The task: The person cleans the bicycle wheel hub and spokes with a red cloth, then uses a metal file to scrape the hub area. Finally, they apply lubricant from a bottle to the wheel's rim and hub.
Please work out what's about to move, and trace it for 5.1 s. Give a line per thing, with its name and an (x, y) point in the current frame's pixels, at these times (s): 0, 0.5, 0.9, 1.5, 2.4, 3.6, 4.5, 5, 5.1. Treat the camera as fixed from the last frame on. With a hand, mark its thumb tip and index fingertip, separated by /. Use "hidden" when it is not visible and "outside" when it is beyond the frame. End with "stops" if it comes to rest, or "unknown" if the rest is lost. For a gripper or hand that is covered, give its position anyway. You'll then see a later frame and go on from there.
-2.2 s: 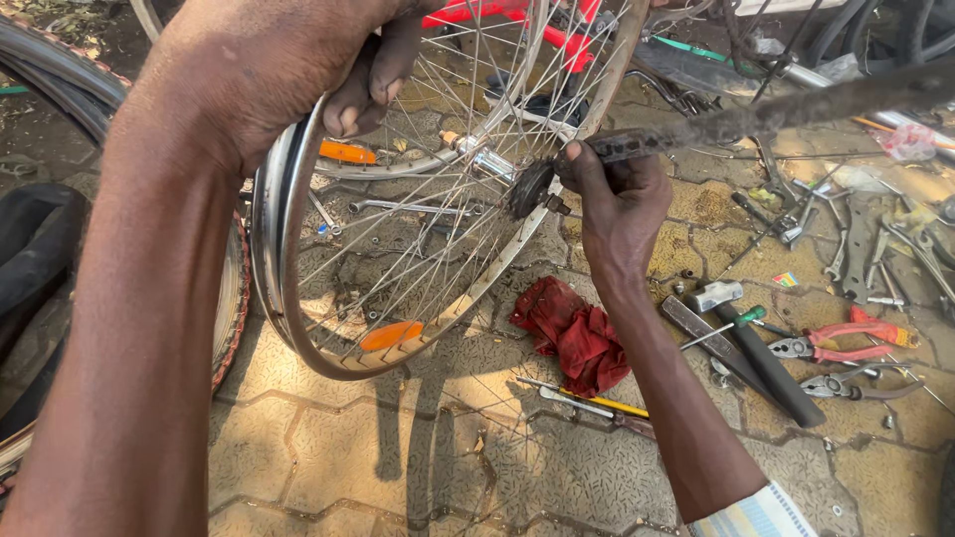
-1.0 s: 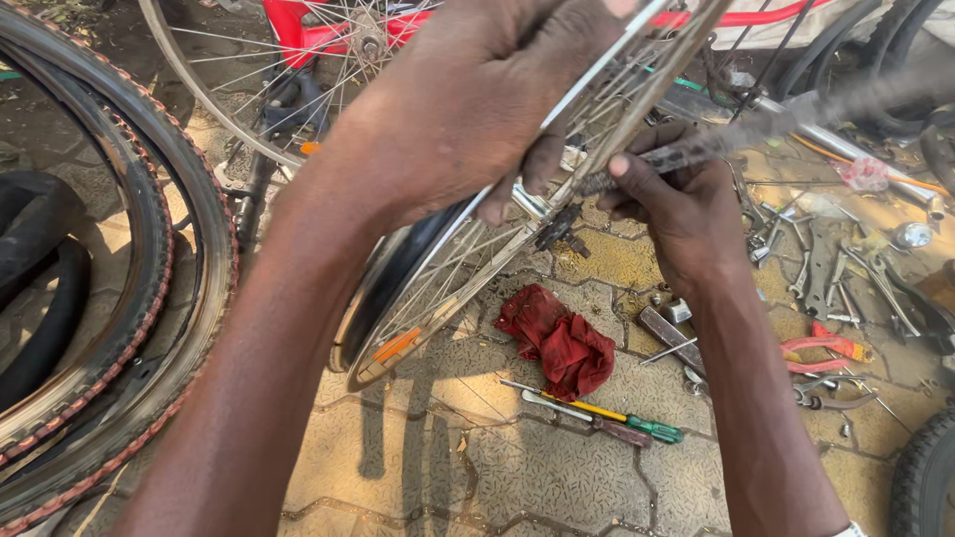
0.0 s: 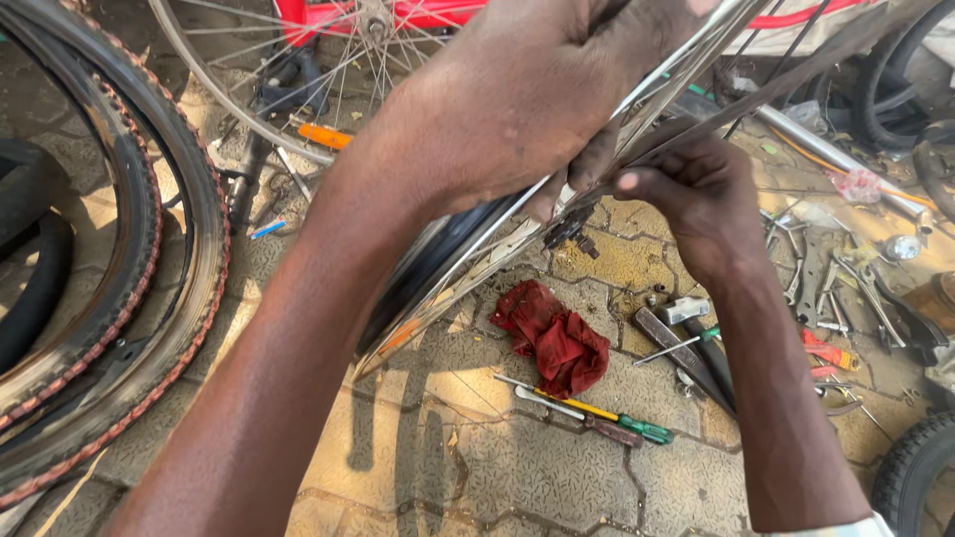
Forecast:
long flat metal file: (761, 97) (716, 112) (741, 107) (714, 115) (758, 115) (738, 105) (693, 103) (668, 122) (674, 127)
left hand: (677, 11)/(676, 60) (625, 66)/(603, 118) (639, 53)/(627, 116) (631, 58)/(598, 131) (624, 33)/(609, 118) (614, 42)/(624, 89) (623, 67)/(611, 121) (574, 81)/(546, 165) (576, 74)/(535, 172)
right hand: (621, 180)/(623, 159) (612, 183)/(614, 169) (642, 167)/(649, 164) (608, 192)/(606, 183) (639, 171)/(637, 164) (642, 179)/(637, 188) (620, 177)/(630, 175) (633, 166)/(629, 162) (629, 167)/(624, 162)

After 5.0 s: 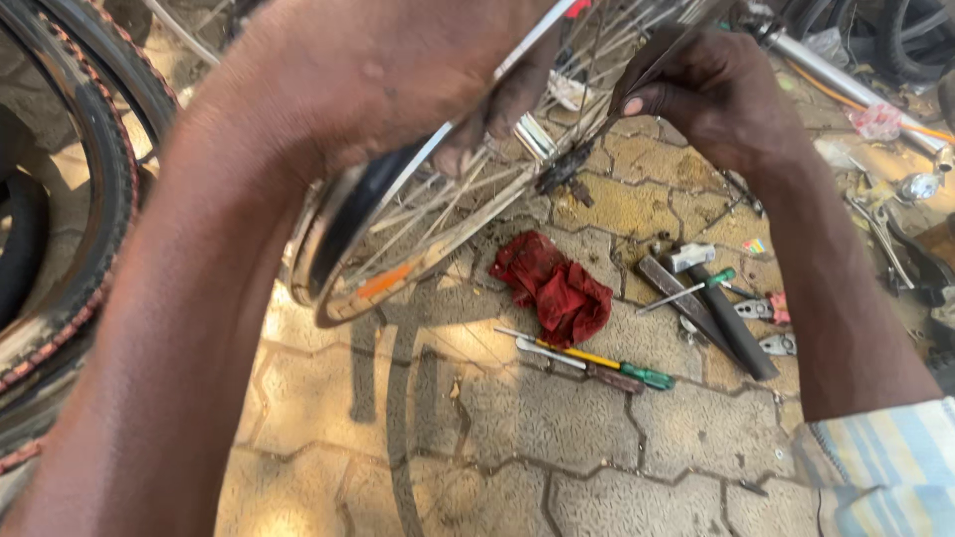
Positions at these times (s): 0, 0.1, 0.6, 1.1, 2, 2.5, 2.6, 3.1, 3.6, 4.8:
long flat metal file: (664, 52) (670, 57) (743, 51) (801, 79) (793, 60) (765, 49) (759, 43) (756, 59) (733, 76) (741, 53)
left hand: outside/(524, 99) outside/(511, 107) outside/(531, 82) outside/(566, 57) outside/(578, 36) outside/(573, 49) outside/(586, 39) outside/(553, 47) outside/(552, 54) outside/(551, 71)
right hand: (625, 105)/(621, 101) (621, 105)/(615, 100) (629, 119)/(627, 120) (673, 117)/(677, 104) (628, 104)/(619, 103) (615, 118)/(607, 126) (653, 119)/(636, 126) (636, 132)/(629, 139) (647, 108)/(647, 103) (616, 130)/(611, 131)

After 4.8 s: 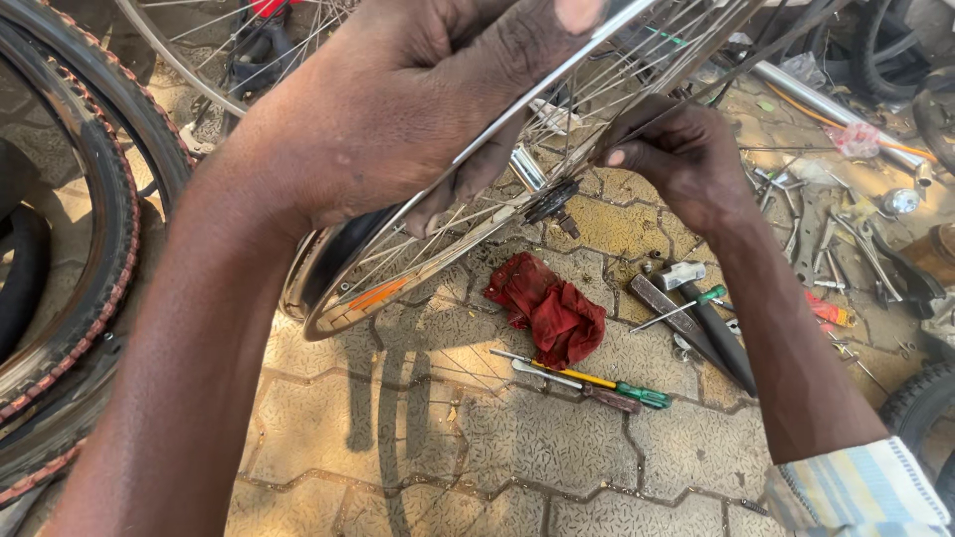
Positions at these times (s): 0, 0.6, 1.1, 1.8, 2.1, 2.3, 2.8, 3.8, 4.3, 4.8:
silver spoked bicycle wheel with orange reflector: (525, 167) (534, 171) (535, 168) (531, 156) (530, 161) (526, 162) (520, 168) (511, 161) (482, 122) (480, 108)
long flat metal file: (724, 82) (738, 88) (762, 96) (769, 128) (793, 119) (773, 132) (753, 130) (750, 110) (675, 249) (646, 254)
left hand: (548, 35)/(538, 110) (597, 61)/(605, 93) (575, 70)/(594, 90) (521, 37)/(505, 119) (523, 45)/(523, 108) (525, 38)/(519, 106) (533, 40)/(542, 87) (529, 3)/(535, 79) outside outside
right hand: (608, 156)/(604, 156) (603, 164)/(599, 156) (639, 149)/(632, 151) (642, 163)/(645, 158) (665, 130)/(671, 127) (632, 161)/(636, 154) (610, 165)/(608, 160) (636, 142)/(634, 132) (580, 200)/(596, 208) (563, 180)/(574, 197)

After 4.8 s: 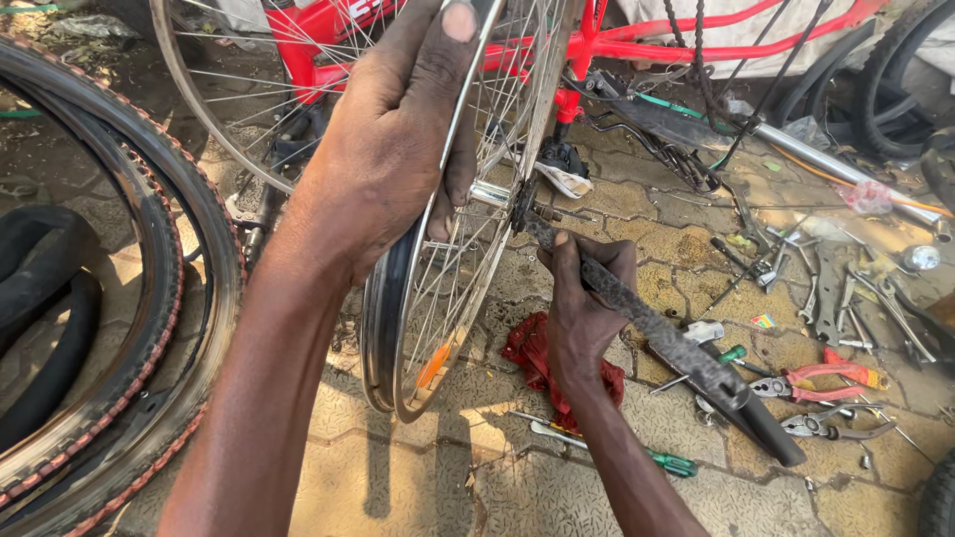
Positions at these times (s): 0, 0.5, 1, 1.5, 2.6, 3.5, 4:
silver spoked bicycle wheel with orange reflector: (485, 194) (491, 198) (500, 201) (496, 201) (497, 204) (443, 211) (466, 201)
long flat metal file: (639, 313) (661, 311) (627, 338) (661, 330) (615, 355) stops
red cloth: (549, 365) (549, 365) (549, 365) (549, 365) (549, 365) (492, 282) (505, 309)
left hand: (462, 16)/outside (481, 30)/(509, 23) (501, 40)/(526, 2) (488, 47)/(524, 37) (486, 61)/(510, 87) outside/(398, 79) (441, 3)/(436, 98)
right hand: (565, 243)/(575, 258) (583, 232)/(599, 233) (562, 257)/(562, 246) (588, 242)/(592, 235) (571, 357)/(580, 347) (507, 240)/(503, 212) (544, 205)/(533, 221)

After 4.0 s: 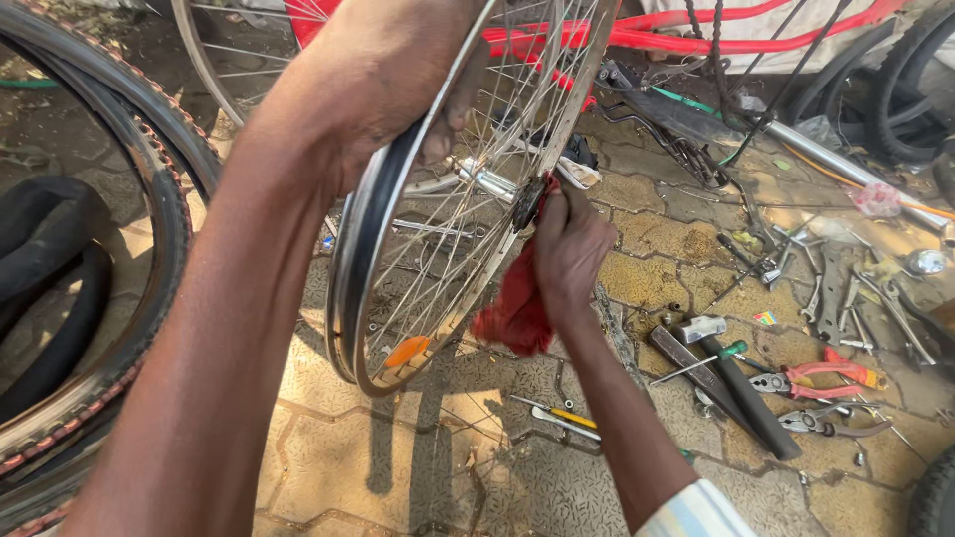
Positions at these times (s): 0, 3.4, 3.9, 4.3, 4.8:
red cloth: (519, 291) (505, 206) (540, 230) (618, 186) (592, 205)
left hand: outside/(459, 75) (515, 25)/(500, 32) unknown
right hand: (560, 192)/(548, 208) (529, 168)/(531, 166) (581, 179)/(591, 178) (666, 155)/(633, 156) (616, 142)/(611, 127)

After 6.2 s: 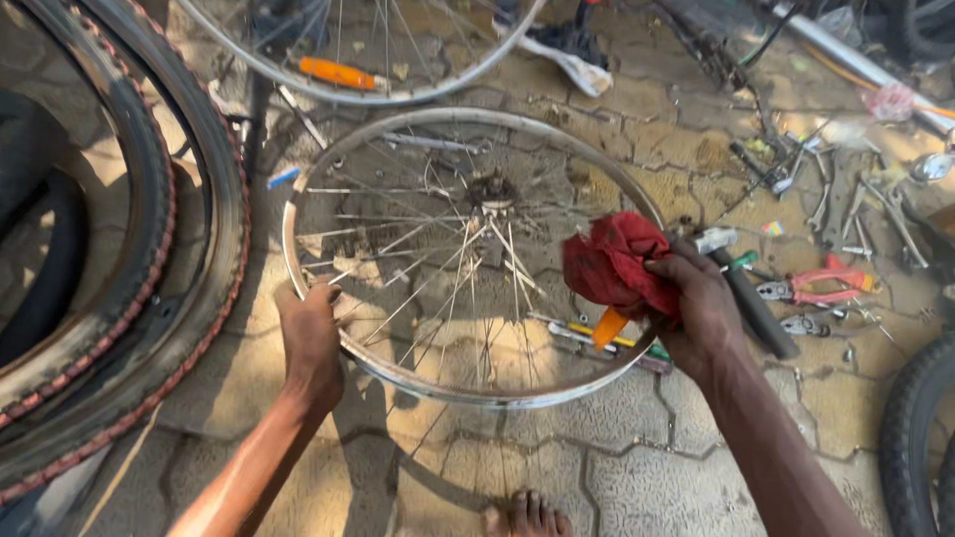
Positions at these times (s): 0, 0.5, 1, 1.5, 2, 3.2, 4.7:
red cloth: (616, 264) (549, 326) (540, 341) (531, 343) (544, 250) (514, 185) (574, 246)
left hand: (328, 288)/(313, 276) (531, 329)/(533, 301) (469, 299)/(469, 306) (491, 316)/(500, 309) (467, 214)/(457, 218) (448, 202)/(462, 204) (489, 229)/(489, 224)
right hand: (654, 258)/(638, 239) (546, 331)/(533, 308) (612, 349)/(601, 316) (556, 355)/(545, 335) (571, 221)/(558, 223) (566, 211)/(550, 186) (584, 285)/(578, 289)

